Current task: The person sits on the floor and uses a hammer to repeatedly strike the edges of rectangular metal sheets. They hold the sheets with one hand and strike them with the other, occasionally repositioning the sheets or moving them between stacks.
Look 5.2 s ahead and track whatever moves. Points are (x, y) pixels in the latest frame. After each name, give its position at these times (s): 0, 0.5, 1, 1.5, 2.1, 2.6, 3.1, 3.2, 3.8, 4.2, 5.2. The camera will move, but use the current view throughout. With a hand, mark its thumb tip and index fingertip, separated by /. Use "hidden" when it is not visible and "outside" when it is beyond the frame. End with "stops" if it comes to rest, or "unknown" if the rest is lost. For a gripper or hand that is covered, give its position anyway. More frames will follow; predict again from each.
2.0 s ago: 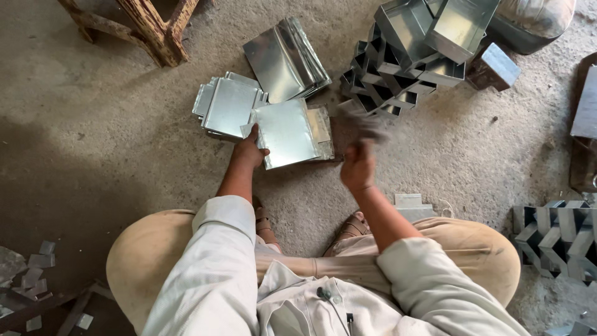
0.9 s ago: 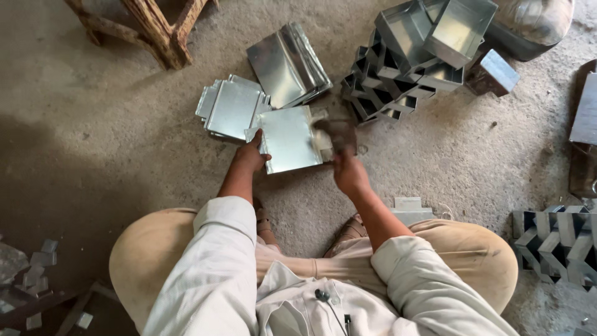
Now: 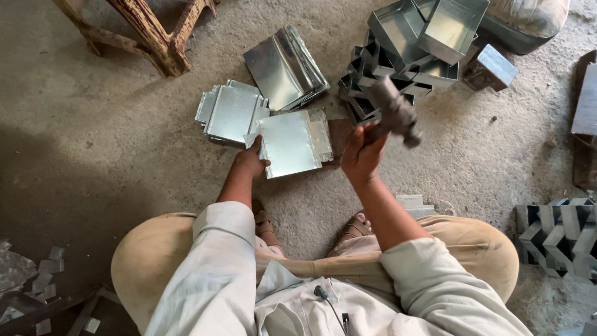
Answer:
ball-peen hammer: (388, 118) (390, 110) (376, 99) (364, 97) (364, 101) (359, 91) (347, 84) (347, 102) (324, 129) (314, 126) (349, 121)
right hand: (351, 136)/(356, 131) (350, 135)/(358, 127) (352, 127)/(359, 124) (345, 125)/(352, 120) (344, 127)/(351, 124) (342, 120)/(348, 117) (334, 120)/(341, 115) (333, 127)/(341, 119) (327, 146)/(329, 131) (328, 153)/(328, 138) (345, 151)/(352, 143)

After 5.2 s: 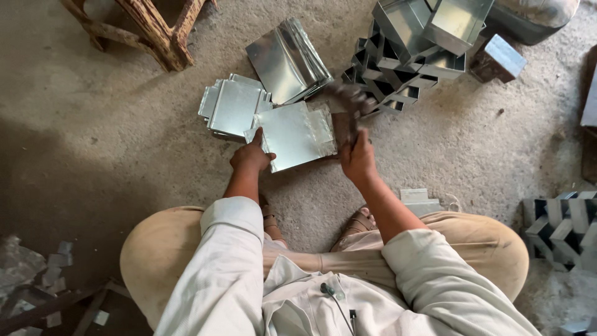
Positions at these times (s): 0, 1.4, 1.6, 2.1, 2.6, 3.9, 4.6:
ball-peen hammer: (351, 112) (336, 149) (338, 152) (331, 152) stops
notched metal sheet with tabs: (288, 136) (155, 97) (135, 131) (148, 150) stops
left hand: (274, 157)/(258, 128) (120, 119)/(135, 120) (141, 153)/(148, 155) (194, 137)/(195, 141) (249, 141)/(243, 124) (255, 144)/(275, 118) (261, 143)/(280, 126)
right hand: (348, 143)/(354, 134) (337, 173)/(344, 165) (337, 173)/(344, 165) (343, 165)/(352, 155) (341, 163)/(341, 150) (329, 159)/(327, 152) (328, 156)/(325, 148)

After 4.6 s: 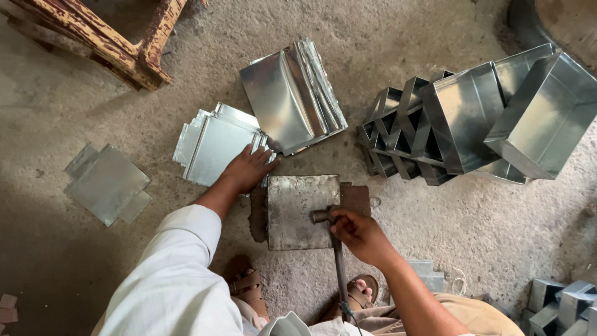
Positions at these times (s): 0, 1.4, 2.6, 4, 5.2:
ball-peen hammer: (336, 241) (336, 241) (336, 241) (343, 205) (365, 224)
notched metal sheet with tabs: (222, 151) (195, 137) (302, 220) (265, 162) (274, 161)
left hand: (254, 174)/(279, 156) (228, 166)/(241, 124) (324, 216)/(328, 158) (226, 160)/(217, 161) (249, 171)/(217, 165)
right hand: (336, 230)/(333, 215) (342, 213)/(341, 197) (327, 232)/(323, 206) (343, 210)/(347, 208) (353, 230)/(353, 222)

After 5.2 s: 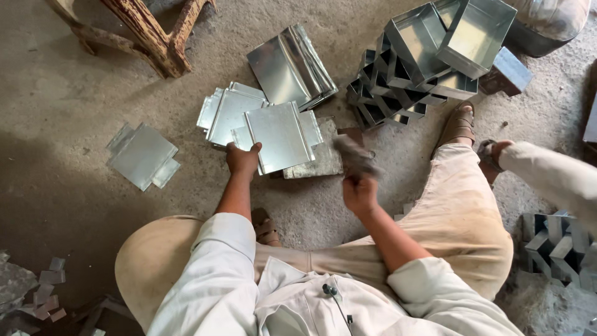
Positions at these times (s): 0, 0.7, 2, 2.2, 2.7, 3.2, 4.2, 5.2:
ball-peen hammer: (357, 164) (328, 151) (361, 121) (350, 153) (367, 150) (381, 156) (386, 124) (353, 118)
right hand: (349, 178)/(348, 172) (334, 163)/(339, 170) (353, 154)/(351, 162) (337, 165)/(340, 170) (343, 161)/(348, 166) (359, 167)/(354, 164) (368, 157)/(361, 158) (353, 152)/(354, 157)

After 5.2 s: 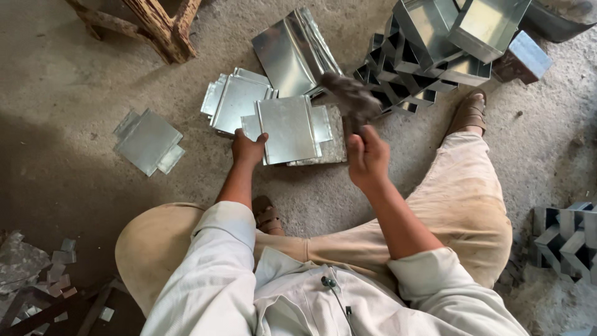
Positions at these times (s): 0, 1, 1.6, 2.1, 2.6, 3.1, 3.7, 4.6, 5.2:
ball-peen hammer: (353, 106) (337, 120) (350, 107) (344, 107) (336, 117) (330, 132) (327, 130) (388, 140) (378, 137)
left hand: (266, 136)/(244, 132) (266, 138)/(241, 132) (265, 138)/(241, 133) (264, 138)/(238, 131) (264, 137)/(239, 131) (265, 138)/(238, 132) (265, 139)/(237, 130) (265, 140)/(236, 129) (265, 145)/(235, 122)
right hand: (353, 141)/(355, 147) (339, 148)/(345, 152) (347, 139)/(351, 145) (344, 139)/(349, 143) (340, 141)/(345, 144) (334, 148)/(340, 149) (335, 148)/(341, 148) (352, 144)/(356, 139) (351, 143)/(355, 142)

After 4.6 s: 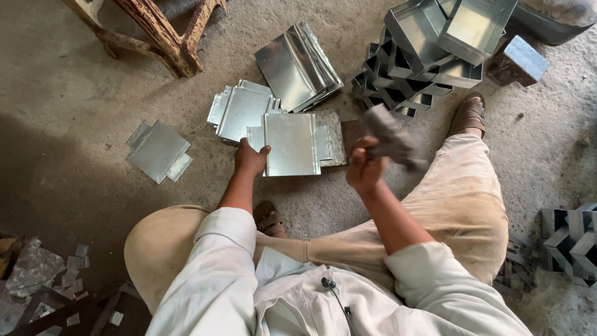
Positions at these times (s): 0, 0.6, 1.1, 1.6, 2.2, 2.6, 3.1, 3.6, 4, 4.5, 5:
ball-peen hammer: (386, 144) (377, 141) (400, 116) (370, 96) (403, 102) (346, 96) (342, 110) (337, 123) (349, 140) (350, 145) (369, 152)
notched metal sheet with tabs: (291, 144) (291, 147) (292, 151) (291, 149) (292, 151) (293, 152) (293, 151) (293, 151) (293, 152) (290, 134) (320, 151)
left hand: (269, 148)/(241, 138) (268, 153)/(240, 131) (269, 154)/(243, 132) (269, 153)/(243, 131) (270, 153)/(243, 131) (270, 156)/(244, 133) (270, 154)/(244, 132) (271, 154)/(244, 131) (271, 150)/(247, 137) (268, 122)/(263, 121) (277, 162)/(288, 155)
right hand: (351, 148)/(355, 143) (351, 148)/(355, 147) (364, 139)/(366, 135) (353, 138)/(358, 137) (367, 134)/(373, 127) (349, 136)/(354, 131) (347, 140)/(351, 138) (343, 145)/(348, 140) (349, 150)/(349, 158) (348, 156)/(349, 161) (361, 154)/(360, 160)

